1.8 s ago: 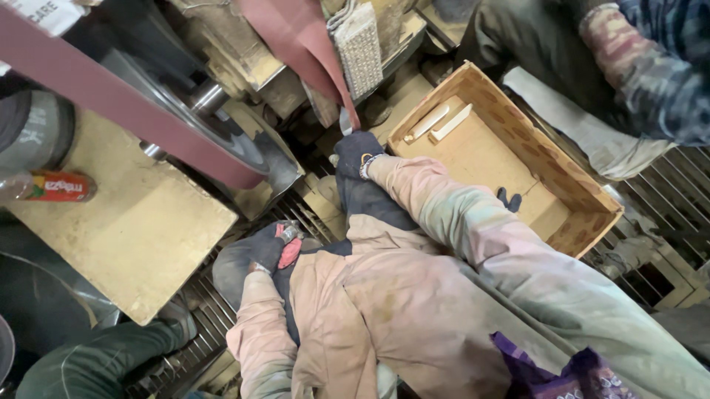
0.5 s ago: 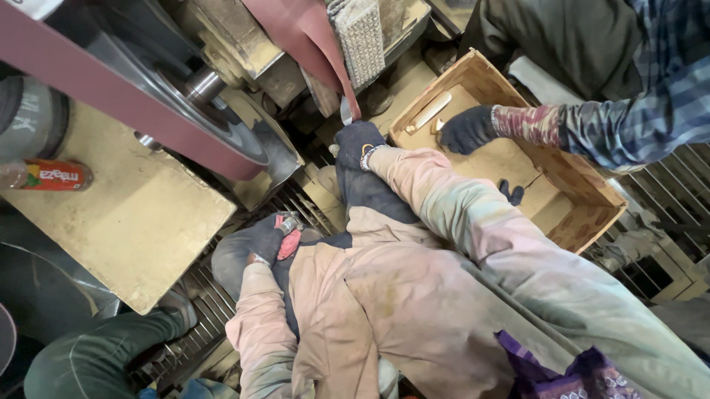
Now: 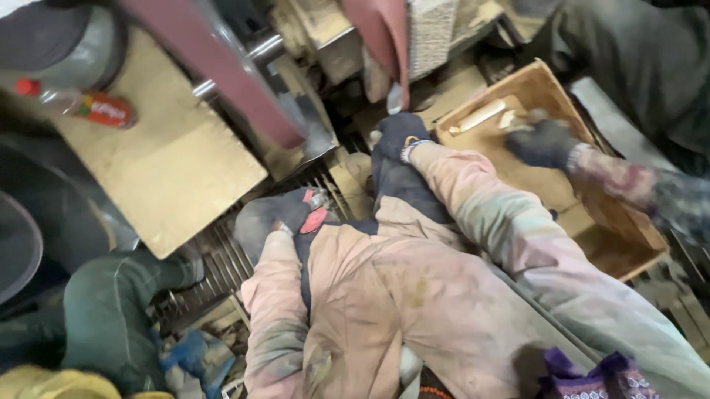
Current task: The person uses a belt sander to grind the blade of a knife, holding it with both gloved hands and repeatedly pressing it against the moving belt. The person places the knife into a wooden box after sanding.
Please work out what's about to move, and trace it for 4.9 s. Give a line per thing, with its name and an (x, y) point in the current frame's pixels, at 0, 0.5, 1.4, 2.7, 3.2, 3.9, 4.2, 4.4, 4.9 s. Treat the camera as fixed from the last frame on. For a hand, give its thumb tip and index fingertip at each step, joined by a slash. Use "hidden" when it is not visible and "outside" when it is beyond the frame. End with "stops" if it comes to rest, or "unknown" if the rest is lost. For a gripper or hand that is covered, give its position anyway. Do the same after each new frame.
left hand: (314, 193)/(311, 216) (317, 194)/(320, 201) (332, 186)/(326, 189) stops

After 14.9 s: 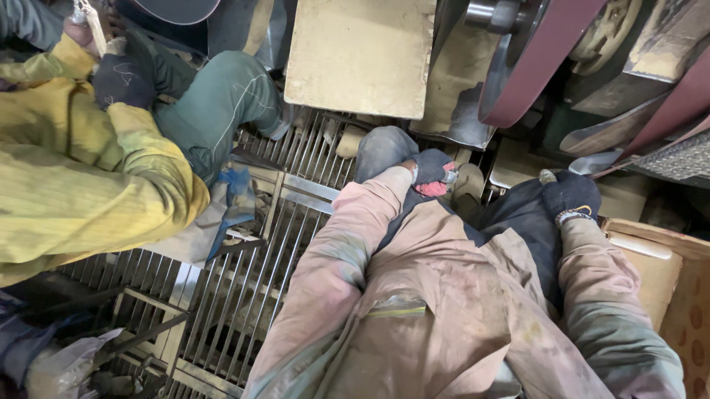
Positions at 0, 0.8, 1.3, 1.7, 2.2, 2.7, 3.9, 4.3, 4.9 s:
brass knife-like metal piece: (94, 27) (94, 27) (94, 27) (94, 27) (94, 27) (94, 27) (352, 50) (356, 39) (364, 97)
left hand: (452, 178)/(446, 175) (452, 179)/(447, 176) (451, 179)/(447, 176) (451, 180)/(446, 175) (451, 178)/(444, 174) (449, 178)/(446, 175) (329, 94)/(326, 86) (342, 85)/(335, 83) (339, 131)/(342, 127)

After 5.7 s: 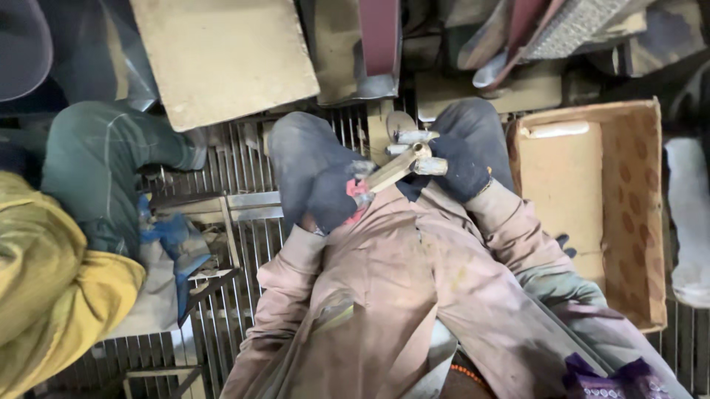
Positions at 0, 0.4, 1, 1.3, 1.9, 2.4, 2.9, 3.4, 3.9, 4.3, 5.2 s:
brass knife-like metal piece: (394, 168) (396, 159) (398, 156) (398, 157) (398, 156) (394, 152) (388, 150) (386, 151) (386, 156) (388, 154) (362, 92)
left hand: (367, 192)/(369, 178) (356, 180)/(356, 168) (358, 181)/(358, 164) (359, 180)/(360, 164) (356, 176)/(359, 161) (351, 170)/(353, 157) (339, 178)/(341, 160) (330, 169)/(333, 161) (331, 171)/(335, 157) (335, 170)/(339, 157) (327, 112)/(330, 106)
right hand: (417, 165)/(402, 140) (420, 169)/(403, 143) (414, 169)/(399, 138) (416, 169)/(403, 147) (412, 168)/(401, 139) (419, 162)/(404, 137) (416, 157)/(406, 137) (412, 160)/(402, 136) (415, 149)/(402, 151) (411, 164)/(399, 148) (382, 97)/(379, 101)

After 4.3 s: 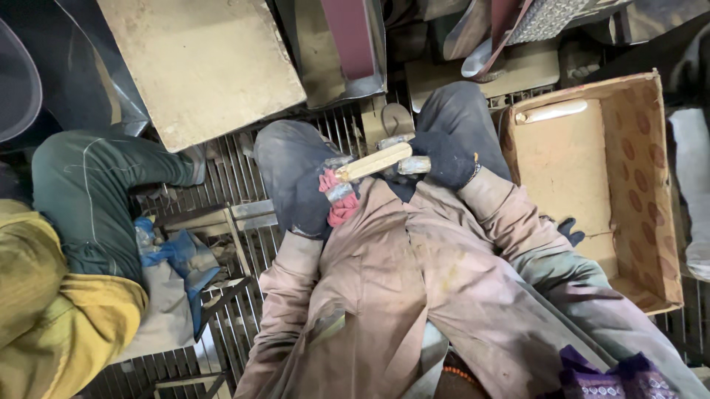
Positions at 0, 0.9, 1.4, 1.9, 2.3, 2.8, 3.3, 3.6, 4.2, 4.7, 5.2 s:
brass knife-like metal piece: (374, 162) (347, 99) (341, 95) (344, 93) (352, 92) (367, 89) (379, 90) (386, 135) (367, 144) (344, 98) (342, 96)
left hand: (328, 175)/(331, 162) (316, 117)/(318, 110) (314, 106)/(315, 103) (318, 104)/(319, 106) (325, 102)/(326, 106) (339, 103)/(336, 107) (347, 106)/(346, 111) (342, 147)/(348, 142) (331, 157)/(331, 155) (315, 112)/(314, 114) (316, 105)/(315, 112)
right hand: (401, 166)/(387, 150) (367, 98)/(365, 102) (360, 89)/(357, 93) (363, 87)/(359, 89) (371, 86)/(367, 86) (385, 81)/(379, 83) (400, 101)/(396, 93) (411, 144)/(402, 129) (395, 155)/(385, 141) (364, 100)/(358, 99) (359, 93)/(356, 94)

